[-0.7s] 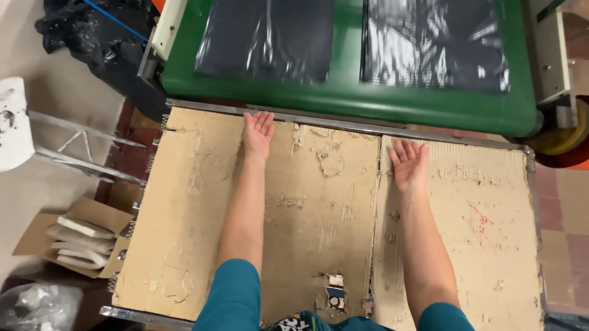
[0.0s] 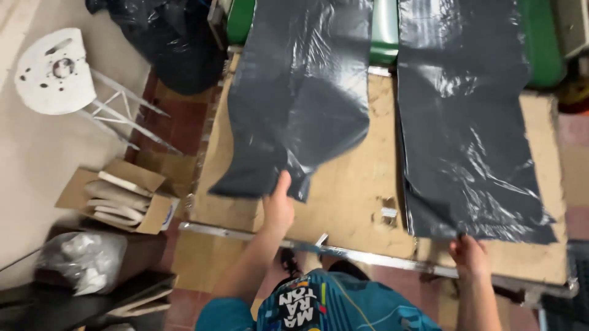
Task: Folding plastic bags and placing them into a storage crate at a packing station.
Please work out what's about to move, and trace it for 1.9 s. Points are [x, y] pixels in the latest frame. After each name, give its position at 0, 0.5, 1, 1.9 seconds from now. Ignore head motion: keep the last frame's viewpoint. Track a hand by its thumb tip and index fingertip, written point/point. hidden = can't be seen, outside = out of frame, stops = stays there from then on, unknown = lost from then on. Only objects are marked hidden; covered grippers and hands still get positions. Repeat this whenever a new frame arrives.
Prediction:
dark gray plastic bag: [299, 92] [287, 191] [301, 117] [304, 134]
dark gray plastic bag: [465, 115] [460, 146] stops
left hand: [283, 180]/[282, 169] [285, 210]/[279, 213] [246, 166]/[232, 174] [325, 148]/[319, 129]
right hand: [459, 233]/[464, 236] [349, 246]/[352, 241] [353, 146]/[361, 144] [351, 93]/[361, 65]

